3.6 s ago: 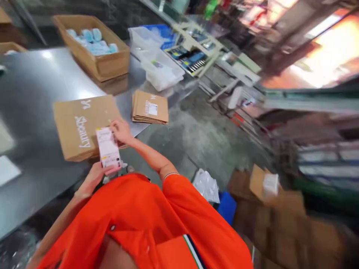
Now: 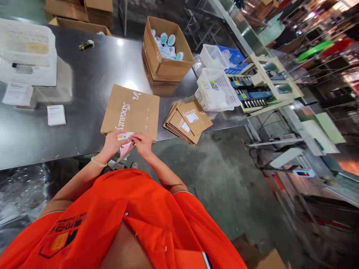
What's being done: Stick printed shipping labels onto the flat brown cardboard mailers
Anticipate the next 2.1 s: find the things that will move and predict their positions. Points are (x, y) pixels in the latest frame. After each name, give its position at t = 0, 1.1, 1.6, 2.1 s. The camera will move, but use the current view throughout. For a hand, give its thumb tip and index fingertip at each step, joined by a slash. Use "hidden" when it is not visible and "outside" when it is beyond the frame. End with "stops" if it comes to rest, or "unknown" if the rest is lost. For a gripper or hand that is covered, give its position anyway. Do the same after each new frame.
strip of shipping labels: (126, 144) (122, 151) (109, 146) (127, 142)
brown Sbeauty cardboard mailer: (131, 112) (131, 112) (130, 113) (178, 113)
left hand: (131, 141)/(126, 134) (119, 150)/(119, 155) (108, 132)/(106, 125) (130, 138)/(127, 138)
right hand: (129, 136)/(129, 138) (136, 111)/(140, 103) (143, 113)/(150, 108) (197, 130)/(194, 130)

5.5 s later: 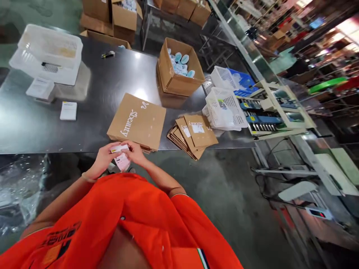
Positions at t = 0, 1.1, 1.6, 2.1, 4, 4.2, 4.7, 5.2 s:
strip of shipping labels: (122, 157) (127, 146) (113, 150) (129, 148) (114, 153) (115, 153) (132, 151) (116, 155)
brown Sbeauty cardboard mailer: (137, 121) (137, 121) (139, 120) (193, 125) (196, 130) (196, 130) hidden hidden
brown Sbeauty cardboard mailer: hidden hidden hidden (138, 121) (138, 121) (141, 122) (198, 129) (194, 129)
left hand: (125, 152)/(120, 143) (128, 157)/(124, 156) (112, 136)/(113, 131) (129, 147)/(126, 140) (115, 139)/(113, 132) (121, 140)/(119, 132) (135, 153)/(133, 144) (104, 137)/(103, 136)

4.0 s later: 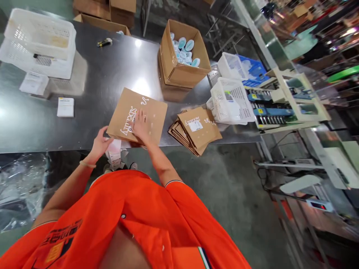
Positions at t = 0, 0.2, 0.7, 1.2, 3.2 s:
strip of shipping labels: (114, 150) (115, 151) (132, 149) (116, 152) (130, 147)
brown Sbeauty cardboard mailer: (138, 117) (141, 118) (203, 126) (198, 126) hidden
left hand: (115, 136)/(112, 129) (121, 137)/(119, 128) (135, 152)/(133, 142) (102, 135)/(103, 133) (133, 149)/(131, 137)
right hand: (132, 121)/(139, 112) (158, 124)/(165, 121) (193, 131)/(195, 132) (117, 148)/(120, 143) (165, 135)/(167, 134)

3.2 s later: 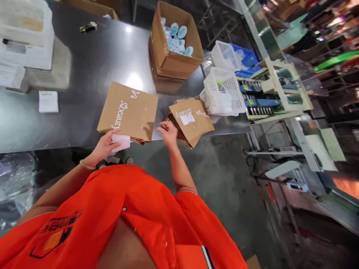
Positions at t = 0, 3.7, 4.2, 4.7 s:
strip of shipping labels: (121, 142) (120, 155) (119, 146) (123, 141)
flat brown mailer with flaps: hidden (129, 114) (143, 116) (198, 118)
left hand: (123, 144)/(122, 132) (120, 152)/(117, 152) (121, 138)/(120, 131) (125, 142)/(124, 134)
right hand: (157, 128)/(159, 127) (129, 111)/(133, 104) (162, 125)/(164, 124) (148, 136)/(151, 132)

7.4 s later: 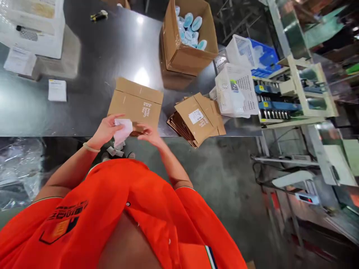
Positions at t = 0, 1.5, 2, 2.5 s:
strip of shipping labels: (122, 131) hidden (121, 140) (112, 132)
flat brown mailer with flaps: (136, 105) (136, 105) (176, 109) (200, 120)
right hand: (140, 132)/(143, 128) (129, 111)/(135, 101) (190, 126)/(188, 128) unknown

